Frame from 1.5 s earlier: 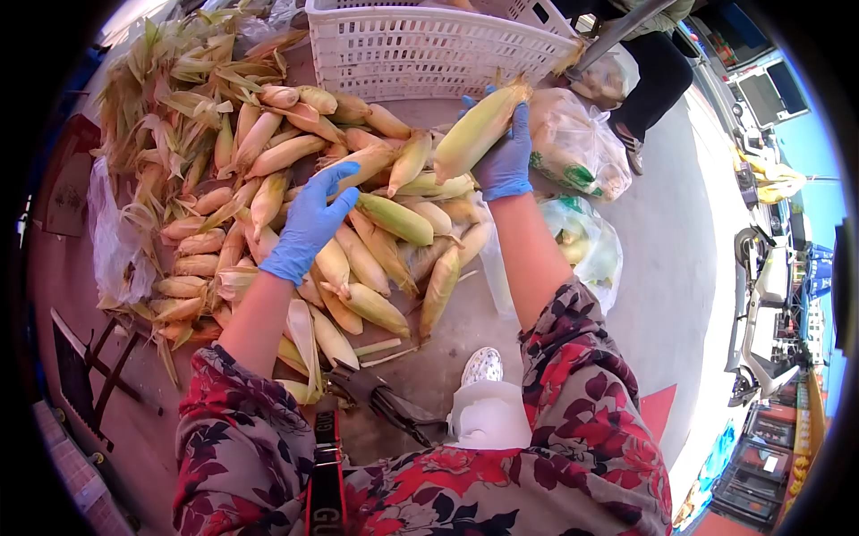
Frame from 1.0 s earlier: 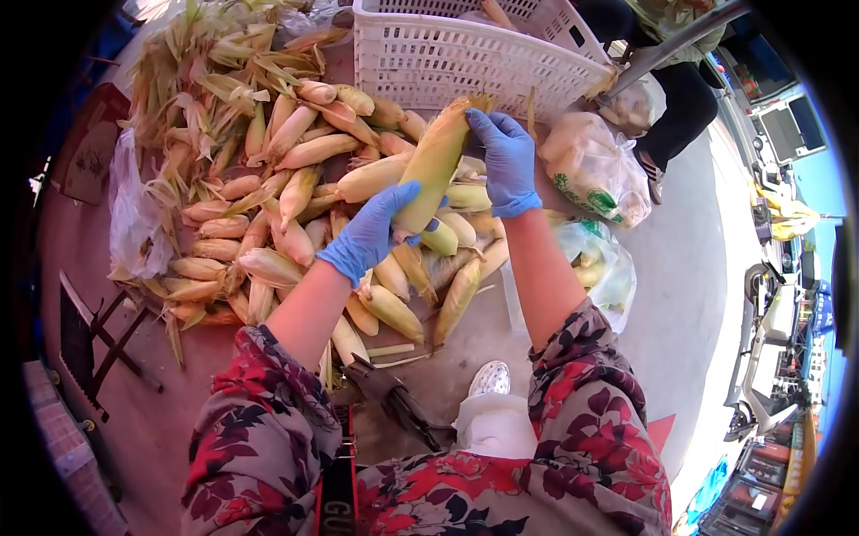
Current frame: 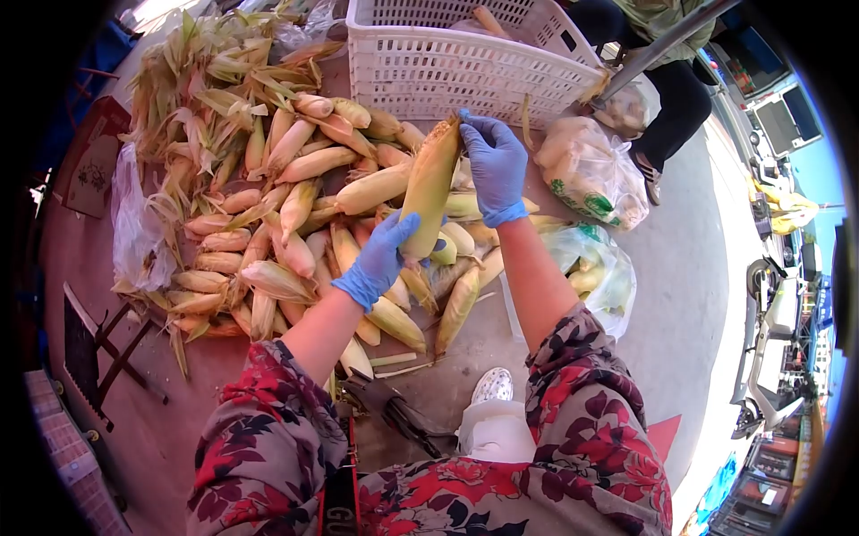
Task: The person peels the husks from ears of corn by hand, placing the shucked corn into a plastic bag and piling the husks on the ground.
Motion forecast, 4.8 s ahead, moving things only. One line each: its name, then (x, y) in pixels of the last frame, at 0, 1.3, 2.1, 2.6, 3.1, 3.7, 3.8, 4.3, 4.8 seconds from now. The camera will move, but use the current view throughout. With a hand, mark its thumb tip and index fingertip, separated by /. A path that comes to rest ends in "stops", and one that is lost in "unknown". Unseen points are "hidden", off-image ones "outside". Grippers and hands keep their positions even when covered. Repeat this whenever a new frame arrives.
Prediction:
yellow-green ear of corn: (431, 185) (343, 188) (226, 171) (263, 139) (277, 149) (270, 162) (278, 167) (300, 181) (332, 179)
pale corn husk: hidden (363, 252) (252, 196) hidden hidden hidden hidden hidden hidden
green corn husk: hidden hidden hidden (325, 274) (403, 337) (282, 17) (272, 45) hidden hidden
left hand: (415, 214)/(433, 211) (323, 147)/(357, 155) (193, 153)/(211, 156) (195, 132)/(282, 111) (288, 141)/(278, 137) (266, 141)/(268, 134) (265, 138)/(271, 134) (250, 116)/(280, 107) (275, 119)/(319, 106)
right hand: (466, 127)/(466, 122) (367, 290)/(364, 287) (253, 89)/(236, 36) (281, 180)/(285, 200) (331, 309)/(337, 317) (270, 52)/outside (292, 135)/(318, 108) (310, 193)/(309, 193) (363, 169)/(327, 205)

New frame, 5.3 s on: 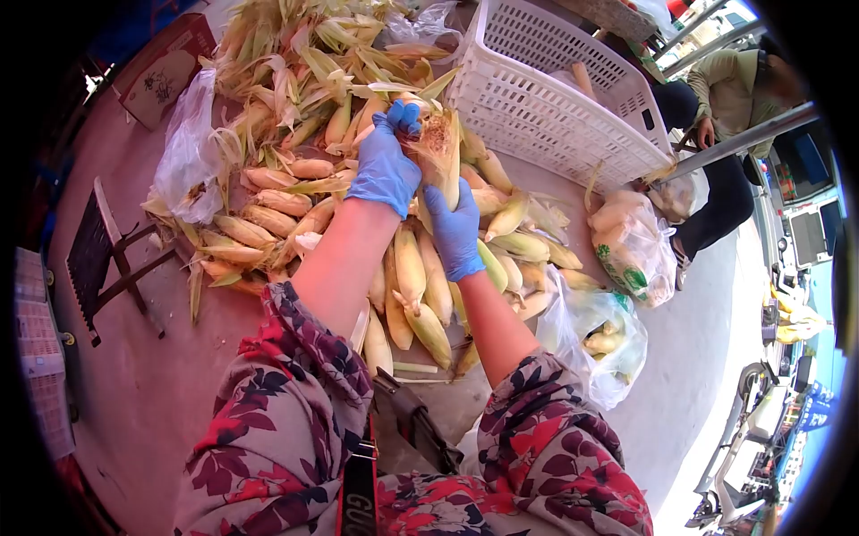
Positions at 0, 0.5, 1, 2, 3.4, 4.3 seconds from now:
yellow-green ear of corn: (439, 161) (524, 197) (517, 178) (514, 168) (447, 269) (598, 40)
bunch of pale green corn husks: hidden (472, 228) (392, 178) hidden (309, 129) hidden
left hand: (376, 108)/(395, 109) (454, 182)/(464, 205) (519, 201)/(499, 168) (485, 206)/(481, 146) (267, 110)/(271, 103) (350, 148)/(343, 136)
right hand: (423, 189)/(437, 174) (572, 170)/(537, 162) (533, 168)/(517, 155) (527, 155)/(519, 141) (449, 253)/(439, 267) (600, 79)/(571, 72)

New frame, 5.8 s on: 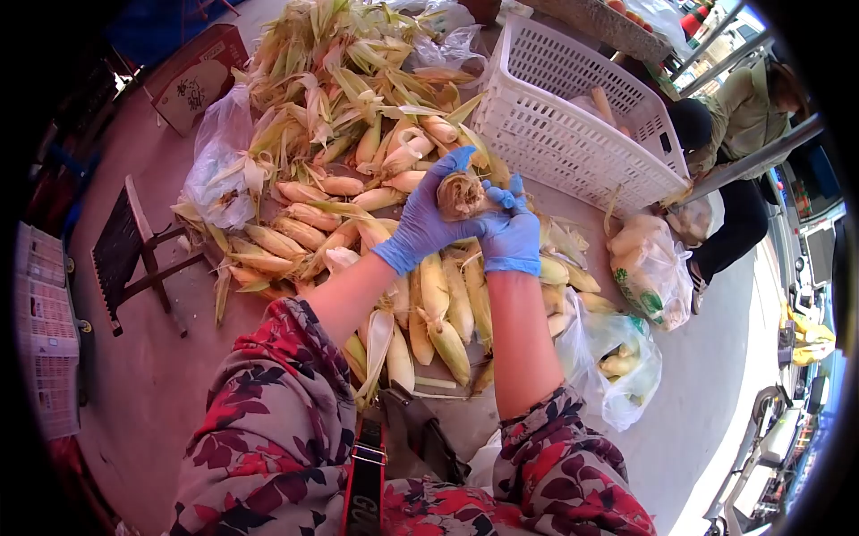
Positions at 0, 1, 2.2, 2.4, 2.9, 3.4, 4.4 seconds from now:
pinkish ear of corn: (460, 196) (422, 179) (422, 258) (423, 236) (362, 192) (421, 164) (544, 203)
bunch of tan corn husks: hidden (420, 292) (467, 289) (511, 213) (470, 235) (391, 140) hidden
left hand: (480, 216)/(463, 162) (411, 125)/(451, 135) (447, 252)/(449, 260) (436, 218)/(454, 226) (343, 161)/(375, 158) (380, 150)/(395, 141) (443, 261)/(435, 259)
right hand: (519, 186)/(506, 172) (421, 249)/(406, 238) (462, 294)/(465, 287) (536, 217)/(529, 217) (497, 261)/(507, 235) (395, 185)/(418, 163) (554, 191)/(544, 197)

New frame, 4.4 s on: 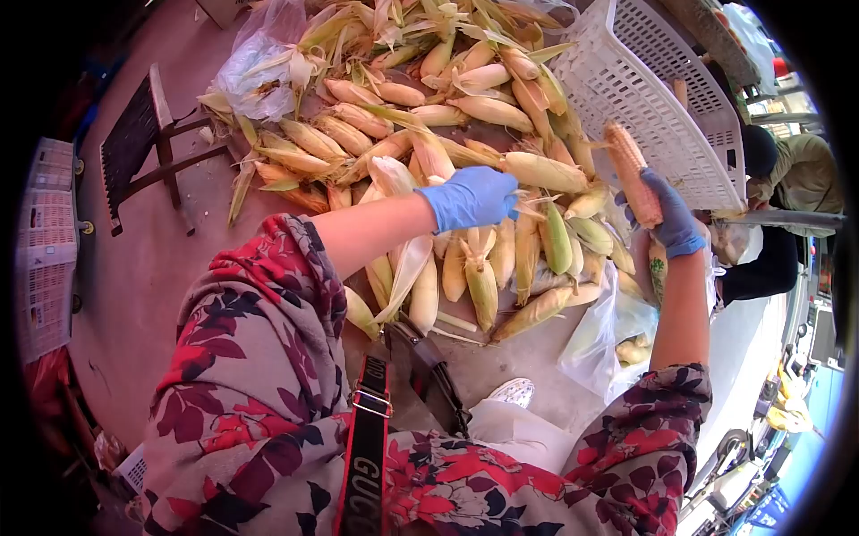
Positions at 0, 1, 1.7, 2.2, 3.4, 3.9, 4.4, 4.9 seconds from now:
green ear of corn: (556, 237) (561, 223) (542, 182) (535, 154) (597, 344) (616, 310) (644, 361) hidden
clear plastic bag of green corn: (620, 343) (620, 343) (620, 343) (620, 343) (620, 343) (648, 354) (657, 373) (658, 382)
left hand: (513, 200)/(504, 195) (601, 166)/(605, 169) (581, 158)/(580, 145) (527, 102)/(535, 100) (566, 216)/(568, 218) (592, 262)/(590, 268) (553, 218)/(552, 215) (580, 198)/(601, 200)
right hand: (647, 167)/(631, 168) (578, 224)/(552, 208) (570, 175)/(568, 180) (609, 182)/(599, 166) (598, 373)/(582, 368) (606, 322)/(611, 335) (641, 362)/(641, 375) (613, 259)/(627, 240)

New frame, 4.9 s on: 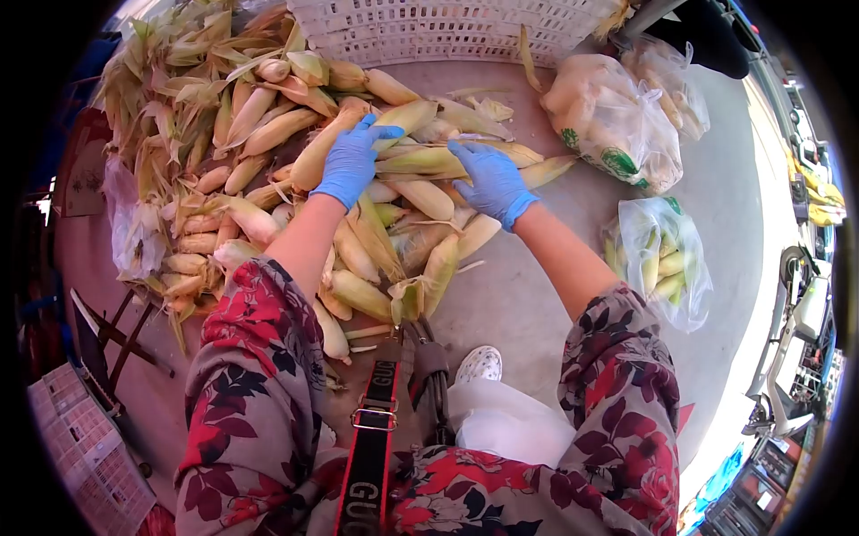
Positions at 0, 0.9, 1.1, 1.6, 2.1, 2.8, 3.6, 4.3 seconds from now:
brown-husked ear of corn: hidden (224, 190) (238, 222) (236, 201) hidden hidden hidden hidden
olive-yellow ear of corn: (309, 68) (309, 68) (309, 68) (309, 68) (297, 72) (245, 165) (254, 183) (259, 179)
left hand: (369, 150)/(395, 130) (224, 189)/(240, 168) (228, 196)/(255, 189) (248, 224)/(219, 192) (253, 207)/(230, 169) (178, 162)/(198, 136) (225, 163)/(235, 134) (251, 166)/(253, 148)
right hand: (458, 178)/(458, 146) (265, 135)/(250, 134) (276, 170)/(263, 167) (280, 124)/(282, 118) (291, 95)/(312, 72) (249, 216)/(265, 180) (245, 160)/(244, 155) (262, 133)/(262, 141)

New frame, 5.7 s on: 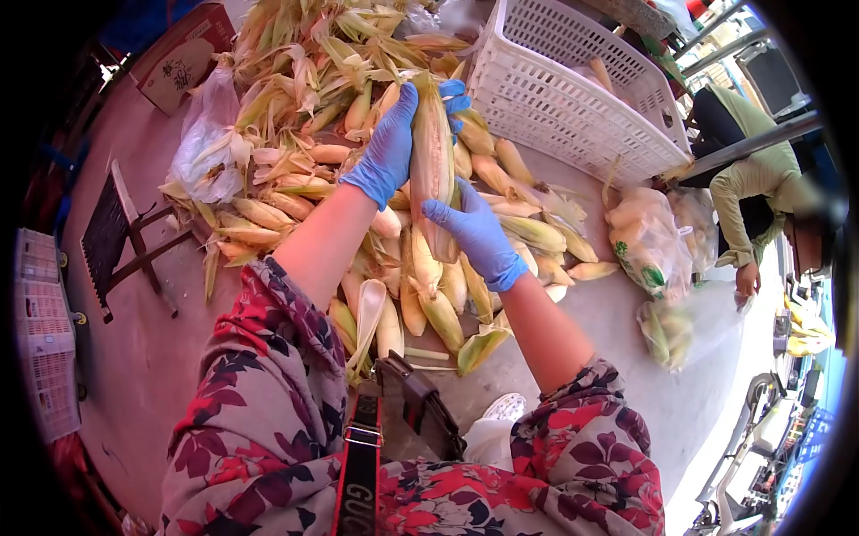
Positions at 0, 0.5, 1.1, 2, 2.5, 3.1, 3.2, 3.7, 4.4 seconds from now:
olive-yellow ear of corn: (432, 163) (444, 166) (458, 146) (536, 183) (518, 168) (476, 195) (473, 198) (501, 167) (496, 159)
thin pale strip of corn husk: hidden hidden hidden hidden hidden (466, 169) (460, 171) (456, 160) (486, 185)
left hand: (412, 83)/(451, 89) (416, 110)/(439, 110) (422, 95)/(446, 98) (507, 213)/(495, 181) (482, 222)/(479, 197) (472, 172)/(477, 164) (468, 178)/(476, 174) (444, 142)/(462, 150) (495, 180)/(491, 156)
right hand: (427, 204)/(435, 178) (447, 208)/(448, 175) (468, 188)/(452, 172) (585, 144)/(552, 144) (501, 154)/(500, 147) (459, 224)/(472, 189) (456, 226)/(476, 193) (500, 182)/(492, 159) (494, 161)/(487, 160)

